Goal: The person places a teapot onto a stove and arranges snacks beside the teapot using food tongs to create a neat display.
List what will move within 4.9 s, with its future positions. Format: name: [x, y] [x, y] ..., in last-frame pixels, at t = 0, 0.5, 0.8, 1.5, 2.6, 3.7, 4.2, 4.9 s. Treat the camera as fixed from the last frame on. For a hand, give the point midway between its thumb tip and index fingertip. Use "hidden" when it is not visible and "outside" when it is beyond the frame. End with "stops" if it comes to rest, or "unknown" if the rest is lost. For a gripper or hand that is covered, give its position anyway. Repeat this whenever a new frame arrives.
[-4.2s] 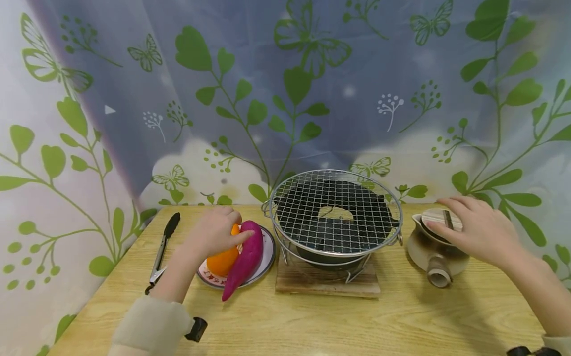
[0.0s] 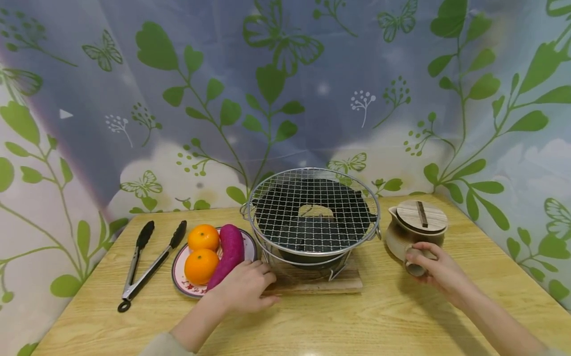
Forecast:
ceramic teapot with wooden lid: [417, 233] [413, 233] [403, 231] [401, 233] [422, 188] [386, 164] [366, 167] [352, 170]
right hand: [402, 247] [401, 248] [401, 248] [408, 251] [431, 211] [399, 186] [381, 187] [367, 184]

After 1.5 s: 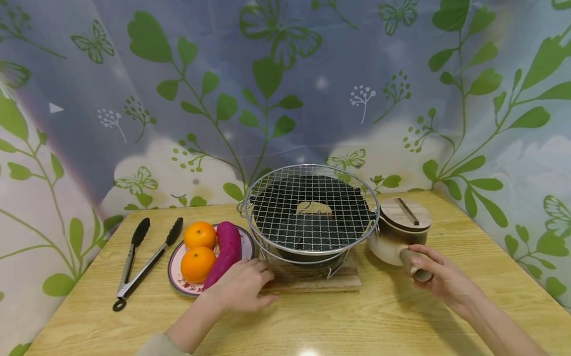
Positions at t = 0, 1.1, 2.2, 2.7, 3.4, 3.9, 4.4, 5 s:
ceramic teapot with wooden lid: [401, 231] [423, 186] [387, 161] [366, 164] [352, 167] [347, 170] stops
right hand: [407, 249] [432, 210] [400, 184] [381, 185] [367, 182] [363, 182] [361, 183] [373, 188]

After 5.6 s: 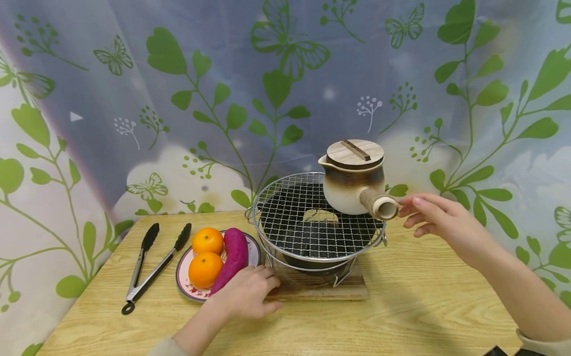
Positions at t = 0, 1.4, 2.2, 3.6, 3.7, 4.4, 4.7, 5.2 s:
right hand: [399, 202] [378, 276] [356, 294] [344, 301] stops

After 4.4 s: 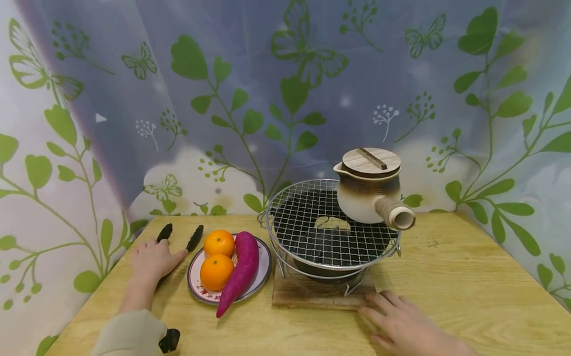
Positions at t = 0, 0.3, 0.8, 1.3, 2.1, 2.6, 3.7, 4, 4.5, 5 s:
metal tongs with black tips: [170, 257] [170, 257] [170, 257] [170, 259] [169, 262] [159, 253] [164, 251] [172, 256] [185, 259] [198, 257]
left hand: [183, 244] [182, 249] [181, 253] [182, 256] [177, 258] [167, 247] [169, 248] [175, 253] [185, 256] [193, 257]

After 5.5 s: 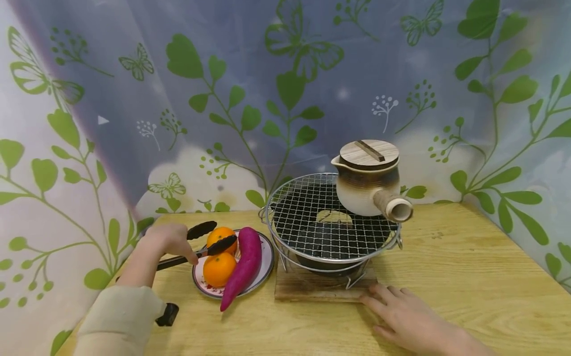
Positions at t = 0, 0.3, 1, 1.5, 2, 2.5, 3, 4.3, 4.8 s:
metal tongs with black tips: [185, 250] [185, 252] [190, 248] [191, 250] [189, 252] [187, 252] [186, 241] [201, 211] [214, 207]
orange: [222, 241] [222, 241] [222, 241] [222, 241] [224, 241] [222, 236] [224, 222] [244, 188] [263, 185]
left hand: [197, 251] [199, 249] [201, 245] [203, 247] [199, 249] [195, 252] [195, 245] [211, 206] [225, 202]

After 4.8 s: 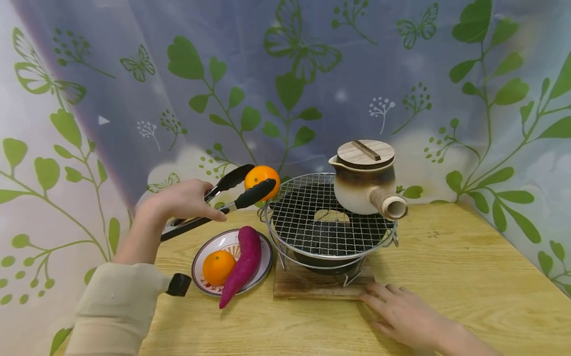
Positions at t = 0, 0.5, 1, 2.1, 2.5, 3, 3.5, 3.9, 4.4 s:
metal tongs with black tips: [214, 206] [228, 203] [248, 211] [275, 227] [285, 229] [294, 227] [298, 231] [295, 237] [295, 237]
orange: [262, 184] [278, 185] [297, 195] [336, 220] [346, 225] [351, 224] stops
left hand: [225, 201] [236, 199] [250, 205] [277, 222] [286, 225] [293, 225] [298, 227] [296, 231] [298, 234]

